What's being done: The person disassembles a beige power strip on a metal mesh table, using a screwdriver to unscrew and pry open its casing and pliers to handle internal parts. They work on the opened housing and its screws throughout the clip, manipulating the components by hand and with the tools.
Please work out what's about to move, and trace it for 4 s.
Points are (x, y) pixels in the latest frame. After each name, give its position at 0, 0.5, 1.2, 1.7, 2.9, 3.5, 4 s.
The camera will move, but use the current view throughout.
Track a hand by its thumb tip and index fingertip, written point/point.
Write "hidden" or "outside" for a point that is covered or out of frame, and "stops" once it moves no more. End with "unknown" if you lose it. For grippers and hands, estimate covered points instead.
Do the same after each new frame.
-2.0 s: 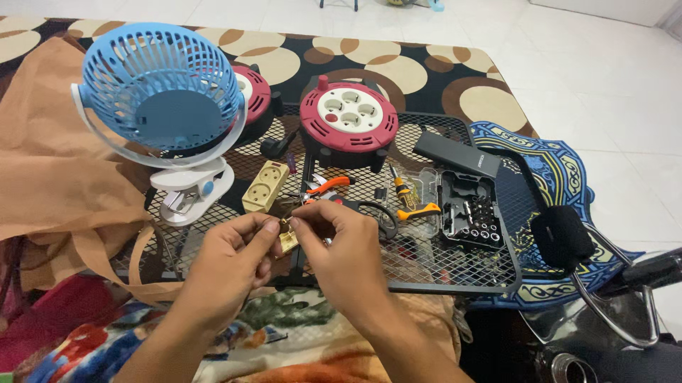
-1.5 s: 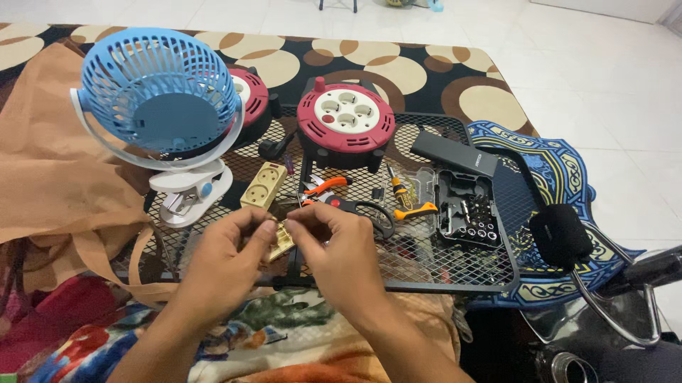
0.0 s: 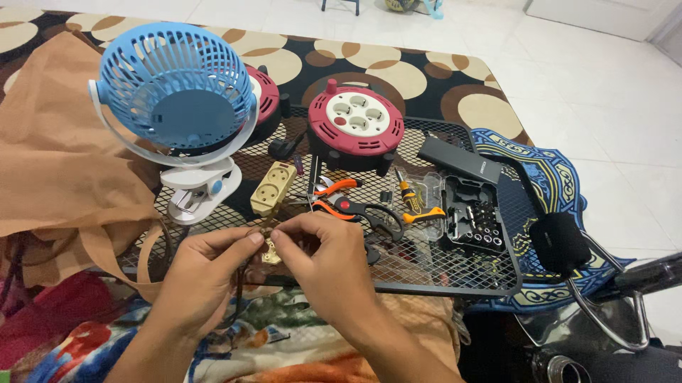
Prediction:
brown cord with brass contact strips: (265, 230) (267, 229) (274, 230) (253, 226) (277, 230) (232, 215) (252, 216)
left hand: (254, 240)/(265, 233) (255, 239)/(263, 231) (269, 242)/(275, 234) (249, 232)/(257, 229) (272, 236)/(276, 232) (227, 220)/(232, 216) (247, 220)/(253, 216)
right hand: (276, 234)/(278, 234) (279, 234)/(279, 232) (280, 233)/(279, 235) (324, 220)/(323, 208) (393, 235)/(394, 226) (324, 243)/(319, 240) (297, 248)/(291, 228)

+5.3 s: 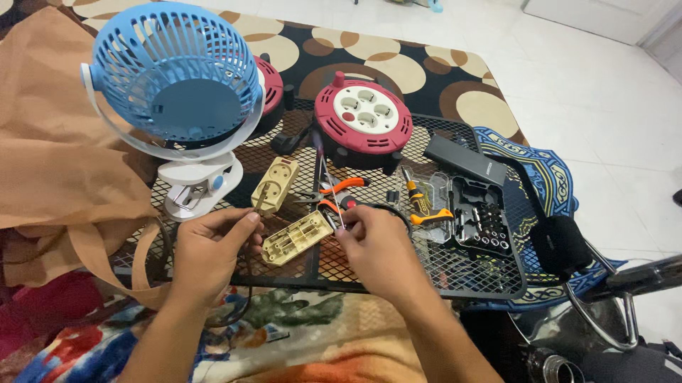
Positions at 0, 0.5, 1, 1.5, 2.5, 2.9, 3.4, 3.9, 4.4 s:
brown cord with brass contact strips: (258, 213) (257, 213) (259, 213) (258, 213) (258, 214) (252, 214) (223, 209) (199, 205) (230, 210)
long screwdriver with purple handle: (328, 179) (383, 246) (379, 245) (379, 244) (367, 134) (348, 187) (338, 198) stops
left hand: (254, 218)/(260, 215) (251, 216)/(258, 216) (255, 221)/(261, 217) (254, 218)/(262, 216) (253, 222)/(260, 220) (245, 221)/(253, 220) (215, 215)/(220, 215) (196, 207)/(202, 207) (216, 212)/(222, 208)
right hand: (339, 233)/(343, 224) (288, 224)/(295, 226) (281, 217)/(287, 222) (282, 214)/(287, 219) (355, 199)/(361, 196) (381, 222)/(382, 210) (307, 303)/(312, 263) (285, 318)/(275, 276) (242, 218)/(249, 206)

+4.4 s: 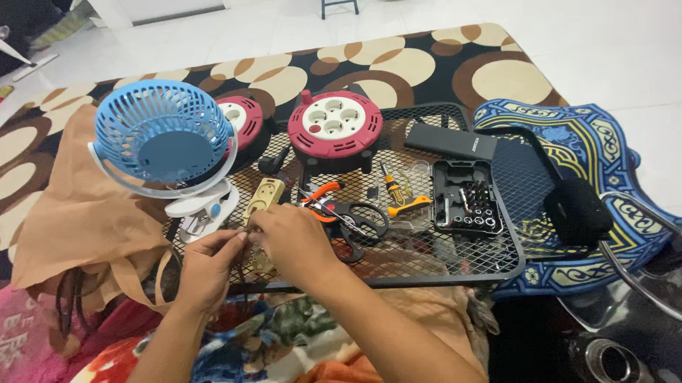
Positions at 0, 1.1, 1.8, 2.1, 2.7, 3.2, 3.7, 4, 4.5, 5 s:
brown cord with brass contact strips: (247, 232) (285, 238) (283, 235) (282, 233) (284, 233) (285, 234) (285, 233) (286, 230) (278, 230) (277, 231)
slim silver precision screwdriver: (321, 253) (321, 253) (321, 253) (321, 253) (321, 253) (321, 253) (321, 253) (321, 253) (326, 237) (332, 232)
left hand: (240, 236)/(246, 232) (287, 246)/(295, 237) (279, 247)/(290, 239) (280, 240)/(289, 237) (285, 242)/(291, 236) (285, 243)/(293, 237) (286, 241)/(296, 237) (282, 237)/(292, 234) (274, 235)/(281, 230) (273, 235)/(281, 230)
right hand: (253, 238)/(257, 226) (288, 235)/(291, 228) (285, 234)/(286, 231) (283, 233)/(283, 230) (283, 233)/(286, 232) (284, 228)/(286, 221) (283, 225)/(287, 218) (304, 214)/(305, 206) (344, 245)/(348, 216) (355, 245)/(361, 242)

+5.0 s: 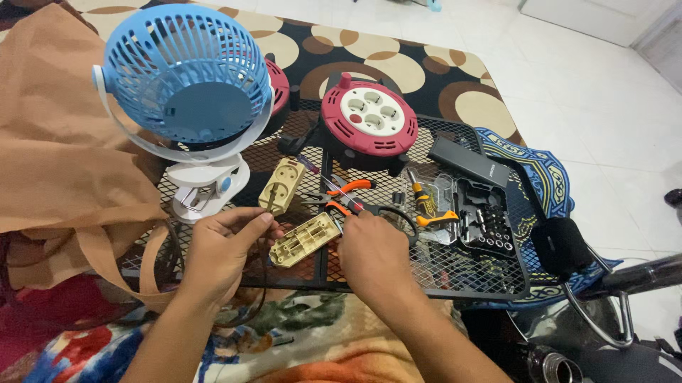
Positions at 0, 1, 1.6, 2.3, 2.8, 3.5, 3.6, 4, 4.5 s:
slim silver precision screwdriver: (343, 229) (300, 228) (300, 228) (299, 232) (296, 233) (301, 234) (303, 233) (313, 229) (306, 220)
left hand: (266, 218)/(272, 214) (269, 219)/(276, 215) (270, 220)/(277, 216) (274, 224)/(279, 221) (276, 228)/(280, 224) (267, 233)/(268, 230) (266, 234)/(268, 231) (254, 232)/(262, 226) (255, 228)/(264, 223)
right hand: (349, 242)/(355, 239) (305, 245)/(292, 215) (302, 243)/(289, 214) (299, 243)/(291, 218) (296, 235)/(292, 225) (292, 239)/(282, 232) (291, 239)/(281, 234) (292, 235)/(286, 225) (299, 234)/(288, 222)

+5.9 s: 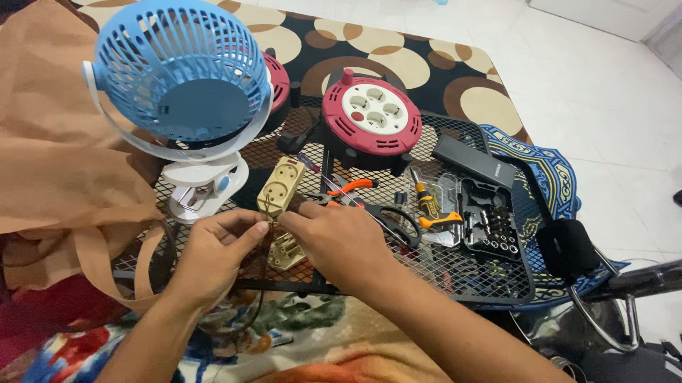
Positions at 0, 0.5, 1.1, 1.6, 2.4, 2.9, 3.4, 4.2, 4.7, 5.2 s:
brown cord with brass contact strips: (269, 220) (269, 219) (265, 219) (252, 216) (259, 217) (267, 218) (265, 217) (268, 216) stops
long screwdriver with purple handle: (345, 195) (345, 195) (345, 195) (345, 195) (345, 168) (396, 202) (381, 220) (274, 177) stops
slim silver precision screwdriver: (292, 220) (297, 220) (353, 225) (290, 265) stops
left hand: (264, 226)/(271, 226) (263, 224)/(271, 224) (258, 222)/(266, 219) (244, 221)/(252, 218) (251, 219)/(259, 216) (260, 218)/(267, 215) (257, 218)/(264, 216) (258, 219)/(265, 215) (266, 222)/(273, 216) (265, 220)/(269, 211)
right hand: (302, 235)/(290, 224) (301, 227)/(297, 216) (344, 223)/(354, 216) (320, 220)/(335, 203) (353, 202)/(354, 197) (360, 204)/(360, 206) (341, 214)/(360, 211) (277, 221)/(281, 211) (281, 213)/(285, 215) (280, 213)/(282, 213)

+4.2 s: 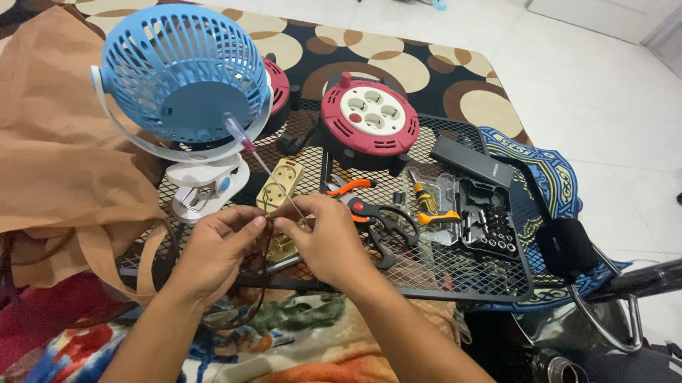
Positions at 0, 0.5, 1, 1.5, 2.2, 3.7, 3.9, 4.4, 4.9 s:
brown cord with brass contact strips: (269, 218) (273, 218) (272, 217) (274, 222) (271, 218) (241, 214) stops
long screwdriver with purple handle: (273, 177) (276, 177) (274, 177) (277, 177) (270, 177) (362, 240) (361, 244) (363, 240) (356, 240)
left hand: (258, 221)/(266, 217) (266, 224)/(274, 218) (266, 221)/(269, 213) (272, 231)/(271, 221) (269, 226)/(271, 221) (238, 219)/(236, 213) stops
right hand: (278, 222)/(281, 213) (281, 215)/(285, 216) (280, 215)/(282, 214) (280, 215)/(282, 220) (277, 214)/(276, 224) (301, 218)/(295, 223) (298, 220)/(293, 224) (299, 218)/(293, 224) (284, 218)/(281, 221)

